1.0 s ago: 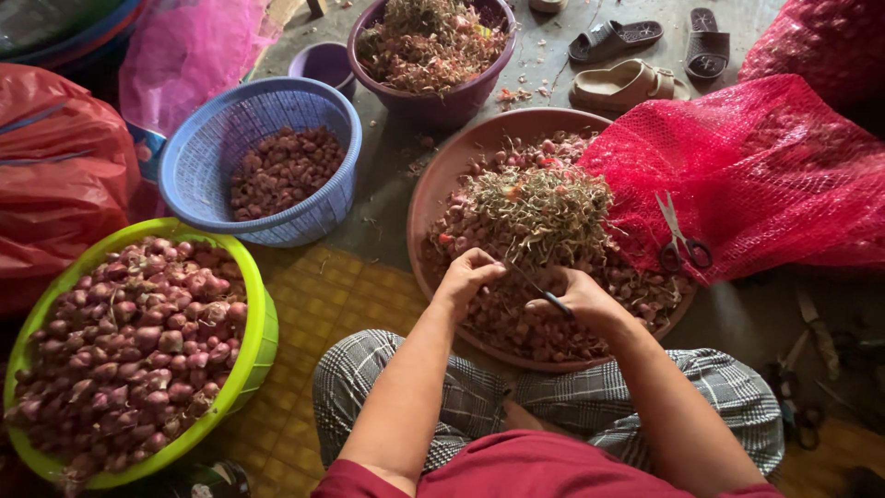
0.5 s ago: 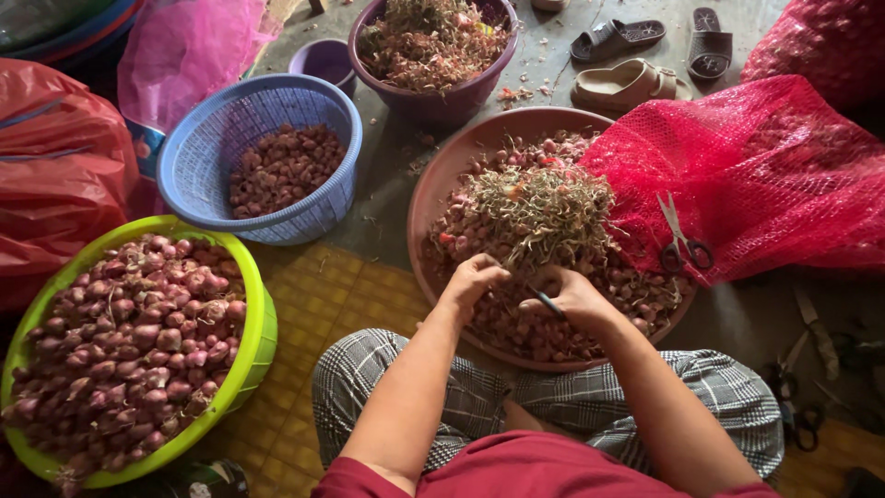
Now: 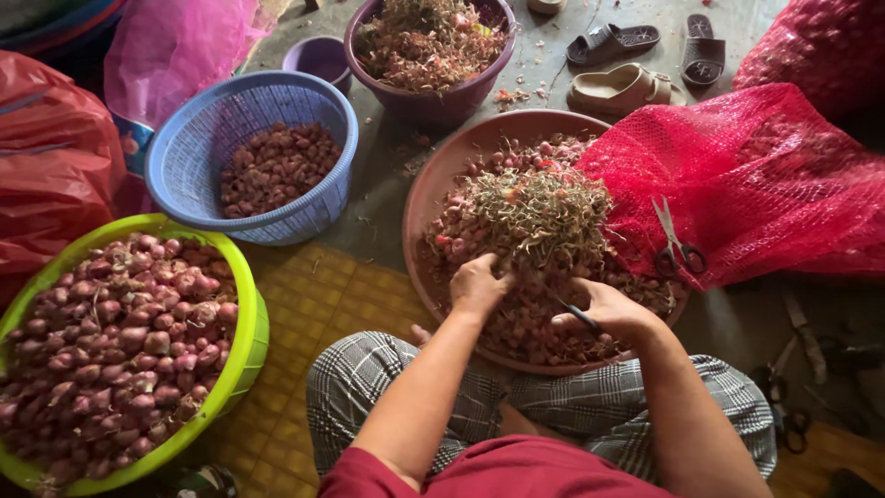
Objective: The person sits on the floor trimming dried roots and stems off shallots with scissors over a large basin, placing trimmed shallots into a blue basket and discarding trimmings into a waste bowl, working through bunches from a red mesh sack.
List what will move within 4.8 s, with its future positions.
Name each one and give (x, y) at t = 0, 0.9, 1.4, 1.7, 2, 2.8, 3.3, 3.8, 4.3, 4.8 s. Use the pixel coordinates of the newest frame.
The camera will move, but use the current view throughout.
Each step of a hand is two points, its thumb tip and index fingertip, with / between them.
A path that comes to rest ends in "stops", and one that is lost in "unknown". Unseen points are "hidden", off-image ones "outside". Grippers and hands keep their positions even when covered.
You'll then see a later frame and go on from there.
black-handled scissors: (570, 308) (557, 292) (566, 288) (567, 296) (555, 300) (565, 309) (530, 291) (529, 294) (540, 283) (544, 295)
left hand: (514, 271)/(501, 262) (490, 255)/(484, 246) (472, 220)/(468, 220) (501, 259)/(495, 250) (507, 263)/(501, 259) (509, 276)/(500, 262) (510, 276)/(500, 272) (509, 272)/(507, 264) (499, 274)/(504, 270) (509, 281)/(503, 272)
right hand: (555, 323)/(555, 289) (538, 305)/(533, 275) (540, 296)/(544, 278) (545, 306)/(547, 282) (535, 310)/(536, 292) (550, 320)/(551, 300) (523, 311)/(530, 300) (510, 305)/(519, 274) (520, 289)/(535, 266) (535, 324)/(552, 292)

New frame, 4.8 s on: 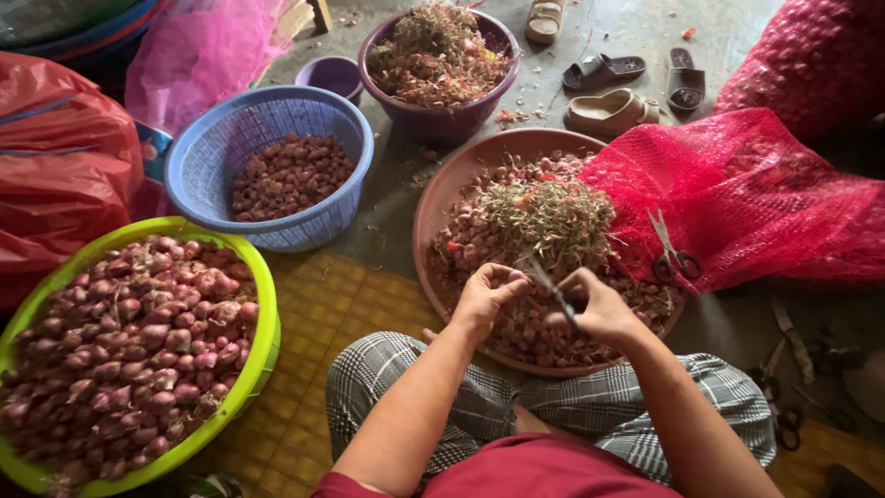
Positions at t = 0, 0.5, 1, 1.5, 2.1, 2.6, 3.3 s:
black-handled scissors: (557, 293) (555, 298) (555, 316) (560, 317) (583, 310) (571, 274) (578, 290)
left hand: (522, 282)/(516, 274) (521, 282)/(520, 273) (518, 278)/(511, 277) (516, 277)/(513, 272) (515, 282)/(512, 280) (549, 275)/(541, 265) (539, 267)/(534, 268)
right hand: (550, 320)/(564, 292) (545, 320)/(560, 303) (537, 324)/(550, 310) (546, 330)/(553, 311) (560, 313)/(572, 296) (554, 269)/(568, 249) (568, 302)/(574, 294)

